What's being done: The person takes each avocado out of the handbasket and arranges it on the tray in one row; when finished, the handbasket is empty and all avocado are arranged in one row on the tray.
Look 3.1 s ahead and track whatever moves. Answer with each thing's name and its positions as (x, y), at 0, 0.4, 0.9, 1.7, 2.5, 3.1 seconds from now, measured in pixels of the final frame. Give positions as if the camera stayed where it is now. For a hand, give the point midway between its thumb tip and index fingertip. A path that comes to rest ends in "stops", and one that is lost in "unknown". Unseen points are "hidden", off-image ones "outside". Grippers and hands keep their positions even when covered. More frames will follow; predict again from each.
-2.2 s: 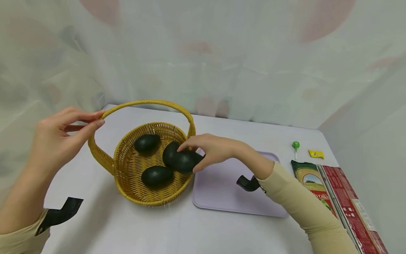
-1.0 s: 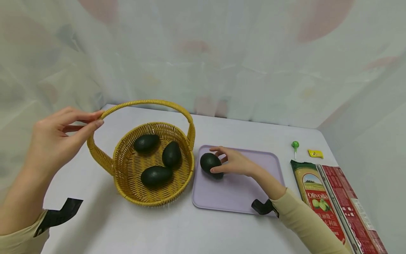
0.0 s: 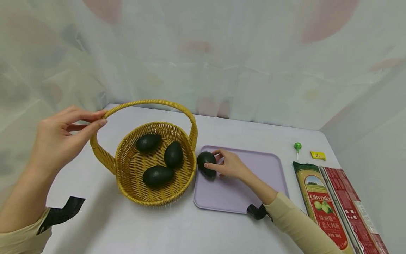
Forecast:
right hand: (204, 161) (205, 162) (208, 157) (183, 157) (154, 166) (146, 169)

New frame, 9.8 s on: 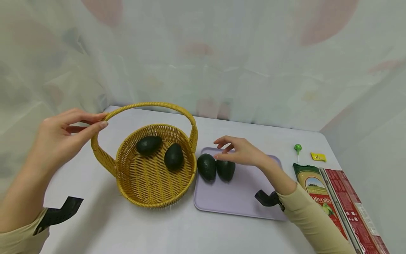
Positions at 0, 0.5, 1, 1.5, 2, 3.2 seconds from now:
dark green avocado: (174, 157) (174, 157) (174, 157) (172, 157) (170, 158) (161, 189)
right hand: (210, 152) (190, 154) (170, 158) (161, 154) (157, 158) (151, 185)

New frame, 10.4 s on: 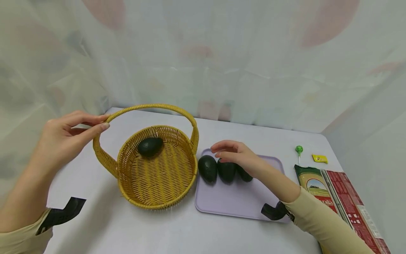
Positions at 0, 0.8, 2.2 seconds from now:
right hand: (210, 153) (167, 156) (142, 137)

